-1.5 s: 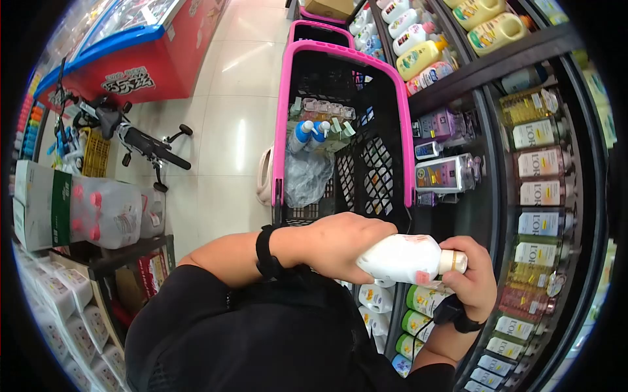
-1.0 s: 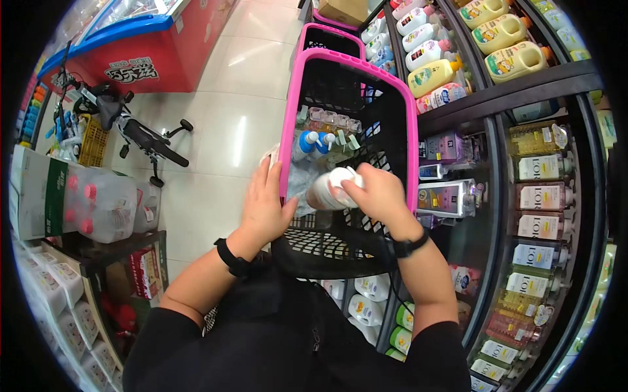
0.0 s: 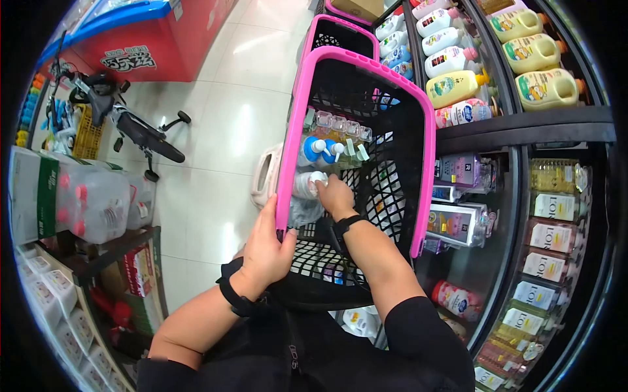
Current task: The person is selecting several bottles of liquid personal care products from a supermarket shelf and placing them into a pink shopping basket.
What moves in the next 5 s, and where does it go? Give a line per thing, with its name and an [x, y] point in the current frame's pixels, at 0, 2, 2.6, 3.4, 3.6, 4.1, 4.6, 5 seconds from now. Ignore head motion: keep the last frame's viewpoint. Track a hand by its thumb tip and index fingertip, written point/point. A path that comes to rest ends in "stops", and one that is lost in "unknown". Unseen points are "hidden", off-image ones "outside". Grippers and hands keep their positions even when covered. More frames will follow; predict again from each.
white bottle with gold pump: [308, 185] hidden hidden [351, 184] stops
yellow pump bottle with green base: hidden outside outside outside outside outside outside [377, 244]
left hand: [290, 232]/[272, 195] [382, 361]/[407, 358] [368, 372]/[390, 364] outside outside outside [443, 377]/[454, 355] [351, 226]/[355, 216]
right hand: [317, 182]/[330, 183] outside outside outside outside outside [374, 349]/[427, 336] [344, 340]/[361, 334]

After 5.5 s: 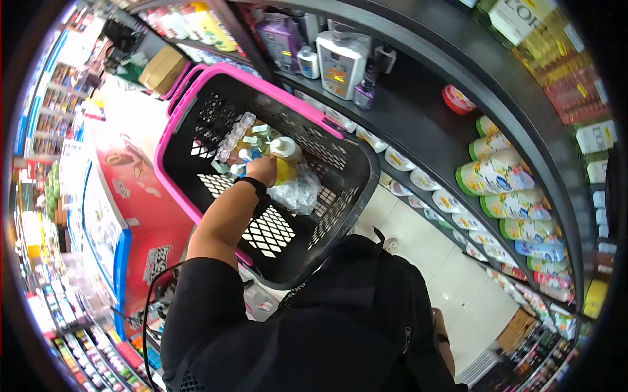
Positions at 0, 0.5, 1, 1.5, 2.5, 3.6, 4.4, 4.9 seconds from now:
yellow pump bottle with handle: hidden hidden hidden hidden hidden [518, 307] [277, 259] [258, 206]
left hand: [270, 170]/[270, 165] [270, 166]/[269, 160] [298, 170]/[292, 158] [410, 216]/[412, 199] [477, 295]/[485, 278] [509, 343]/[522, 319] [249, 305]/[241, 287] [248, 212]/[246, 198]
right hand: [424, 312]/[429, 308] [430, 304]/[436, 300] [428, 303]/[432, 300] [476, 301]/[479, 296] unknown

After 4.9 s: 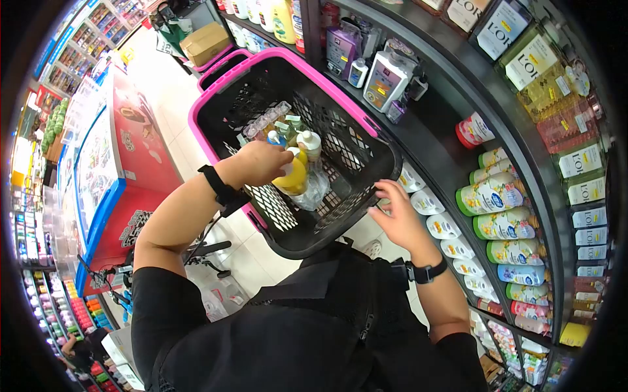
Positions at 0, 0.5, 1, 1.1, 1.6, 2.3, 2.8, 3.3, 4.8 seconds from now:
yellow pump bottle with handle: [289, 174] [286, 177] [285, 174] [283, 174] [277, 173] stops
yellow pump bottle with handle: hidden hidden hidden hidden hidden hidden [578, 327] [578, 322] [470, 326]
left hand: [281, 175]/[282, 162] [276, 168]/[286, 163] [277, 164]/[279, 162] [273, 163]/[275, 162] [273, 170]/[270, 165] [403, 230]/[414, 219] [466, 308]/[472, 294] [469, 313]/[475, 301] [469, 354]/[487, 316]
right hand: [372, 212]/[378, 185] [441, 273]/[445, 268] [400, 331]/[402, 335] [396, 338]/[396, 343] [401, 326]/[407, 325] [460, 312]/[460, 312] unknown

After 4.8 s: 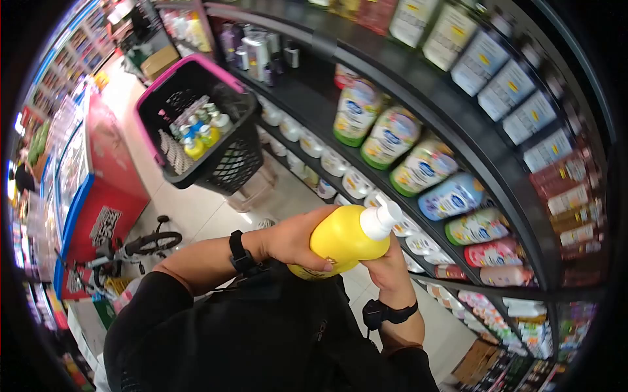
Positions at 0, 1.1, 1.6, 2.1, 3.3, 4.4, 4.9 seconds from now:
yellow pump bottle with handle: [343, 240] [188, 110] [225, 133] [235, 133] stops
white rectangular bottle with silver pump: [255, 54] [255, 54] [255, 54] [255, 54] [255, 54] [208, 50] [157, 125]
left hand: [332, 267]/[350, 214] [160, 142]/[160, 127] [164, 145]/[162, 137] [164, 145]/[164, 136] [163, 144]/[161, 136] [163, 142]/[163, 137] [159, 143]/[162, 125]
right hand: [355, 253]/[362, 219] [167, 107]/[186, 89] [210, 128]/[225, 115] [224, 131]/[234, 120] [205, 101]/[209, 94] [215, 60]/[218, 42] [161, 132]/[162, 114]

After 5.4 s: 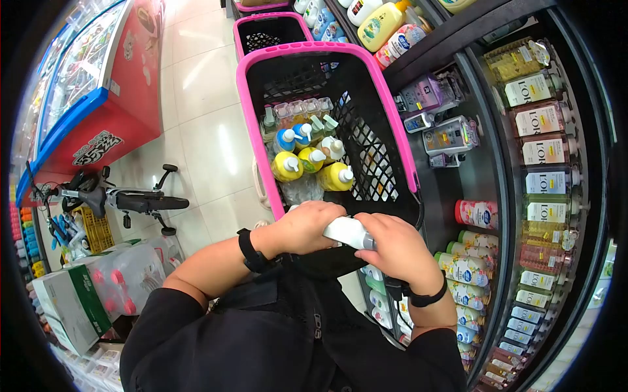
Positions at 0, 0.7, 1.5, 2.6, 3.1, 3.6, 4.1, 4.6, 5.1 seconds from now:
white rectangular bottle with silver pump: [345, 231] [314, 189] [307, 180] [313, 180] stops
purple rectangular pump bottle: [424, 95] [424, 95] hidden [433, 89] [437, 124] [308, 193] [299, 186] [293, 191] [290, 193]
left hand: [333, 244]/[343, 219] [300, 181]/[296, 169] [303, 181]/[300, 170] [301, 182]/[298, 171] stops
right hand: [362, 255]/[362, 223] [327, 193]/[331, 188] [316, 182]/[316, 179] [423, 93]/[439, 91] [435, 139]/[450, 120] [313, 205]/[310, 182] [299, 195]/[302, 179] [303, 200]/[302, 189] [301, 196]/[300, 196]

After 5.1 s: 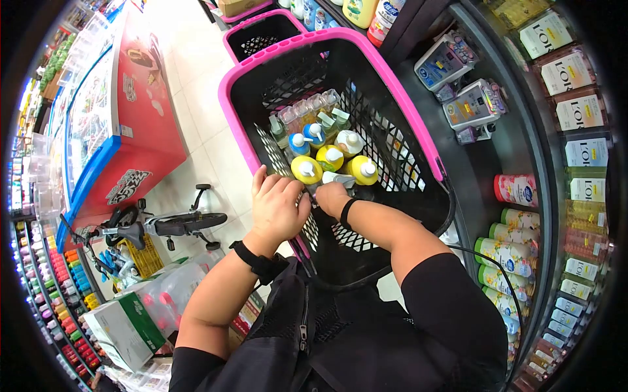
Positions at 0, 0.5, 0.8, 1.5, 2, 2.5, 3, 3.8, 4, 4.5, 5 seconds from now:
floral bottle with green base and gold pump: [505, 255] [505, 255] [505, 255] [505, 255] [505, 258] [504, 261] [479, 314] [439, 302] [409, 269] [369, 214] [369, 205]
left hand: [304, 195]/[301, 191] [307, 194]/[304, 191] [305, 195]/[302, 192] [338, 217]/[335, 206] [501, 264]/[522, 241] [505, 282]/[517, 256] [474, 329]/[496, 308] [424, 339]/[456, 294] [396, 312]/[412, 252] [324, 228]/[320, 217] [325, 228]/[317, 221]
right hand: [324, 199]/[325, 199] [315, 194]/[315, 194] [335, 199]/[336, 185] [489, 285]/[505, 284] [502, 282]/[520, 274] [497, 289]/[516, 277] [494, 341]/[518, 317] [452, 344]/[474, 324] [433, 292]/[449, 275] [390, 230]/[401, 213] [385, 209]/[382, 199]

